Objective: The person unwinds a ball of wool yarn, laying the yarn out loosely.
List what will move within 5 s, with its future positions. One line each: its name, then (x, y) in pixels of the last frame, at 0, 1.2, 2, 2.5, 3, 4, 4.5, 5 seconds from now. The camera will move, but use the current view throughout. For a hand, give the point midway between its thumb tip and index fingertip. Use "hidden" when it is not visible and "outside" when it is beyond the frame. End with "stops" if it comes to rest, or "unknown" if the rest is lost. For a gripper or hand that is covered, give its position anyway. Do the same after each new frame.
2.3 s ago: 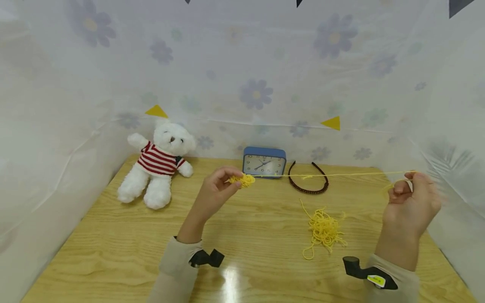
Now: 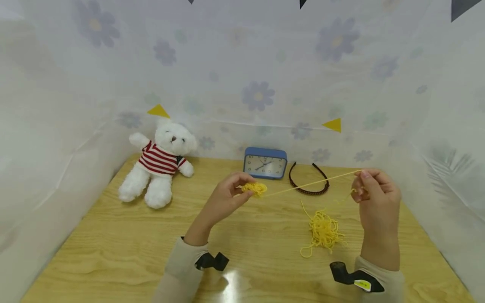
yellow wool yarn ball: (257, 189) (248, 192) (257, 197) (260, 195) (255, 189) (248, 187) (256, 190) (265, 195)
left hand: (257, 188) (253, 193) (265, 198) (268, 194) (257, 187) (253, 186) (260, 188) (265, 194)
right hand: (362, 174) (366, 169) (285, 196) (266, 200) (310, 186) (360, 173) (308, 203) (275, 202)

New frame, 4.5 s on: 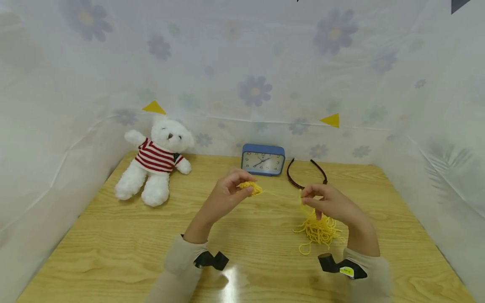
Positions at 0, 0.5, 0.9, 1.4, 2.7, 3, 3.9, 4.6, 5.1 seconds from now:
yellow wool yarn ball: (252, 188) (261, 192) (259, 191) (252, 186) (237, 179) (242, 180) (256, 187) (253, 186) (247, 178)
left hand: (257, 185) (261, 191) (261, 186) (256, 180) (247, 177) (252, 180) (263, 187) (256, 184) (252, 179)
right hand: (305, 200) (272, 199) (268, 201) (310, 182) (346, 178) (314, 199) (268, 202) (323, 177) (378, 166)

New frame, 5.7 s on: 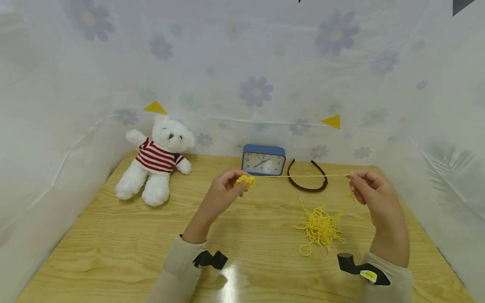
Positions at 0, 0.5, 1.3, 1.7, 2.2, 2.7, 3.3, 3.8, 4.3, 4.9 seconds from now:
yellow wool yarn ball: (246, 180) (250, 183) (258, 192) (256, 189) (253, 184) (244, 180) (250, 185) (259, 191) (261, 193) (258, 189)
left hand: (251, 180) (256, 183) (266, 191) (262, 189) (256, 185) (246, 181) (253, 187) (262, 192) (264, 192) (259, 187)
right hand: (351, 177) (307, 202) (272, 200) (301, 188) (357, 169) (384, 168) (331, 185) (296, 195) (270, 201) (310, 184)

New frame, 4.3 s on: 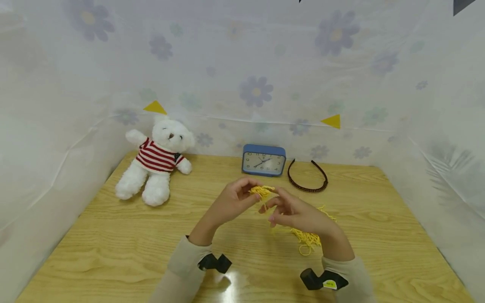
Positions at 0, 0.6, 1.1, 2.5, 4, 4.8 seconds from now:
yellow wool yarn ball: (262, 193) (259, 189) (254, 188) (250, 185) (255, 191) (245, 179)
left hand: (265, 192) (260, 187) (256, 185) (256, 187) (260, 188) (250, 178)
right hand: (271, 201) (311, 184) (377, 165) (307, 202) (334, 173) (378, 168)

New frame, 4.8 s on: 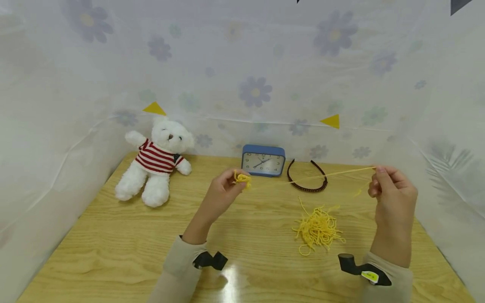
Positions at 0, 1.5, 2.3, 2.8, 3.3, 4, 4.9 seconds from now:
yellow wool yarn ball: (244, 179) (264, 199) (259, 197) (251, 186) (245, 179) (251, 183) (254, 191)
left hand: (249, 178) (266, 194) (265, 193) (253, 183) (247, 176) (255, 185) (260, 190)
right hand: (377, 168) (274, 194) (323, 176) (379, 165) (381, 166) (309, 192) (267, 203)

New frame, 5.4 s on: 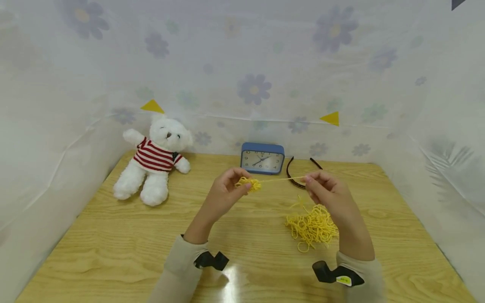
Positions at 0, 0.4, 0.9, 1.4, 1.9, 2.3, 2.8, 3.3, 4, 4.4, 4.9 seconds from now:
yellow wool yarn ball: (251, 183) (249, 184) (249, 184) (250, 184) (256, 187) (260, 193) (262, 193) (272, 189) (271, 211) (250, 198) (239, 175)
left hand: (253, 182) (252, 183) (249, 182) (250, 182) (255, 187) (261, 191) (262, 191) (261, 191) (277, 212) (264, 195) (247, 173)
right hand: (307, 182) (354, 166) (397, 166) (366, 172) (330, 190) (283, 192) (277, 197) (303, 184) (281, 198) (294, 191) (366, 162)

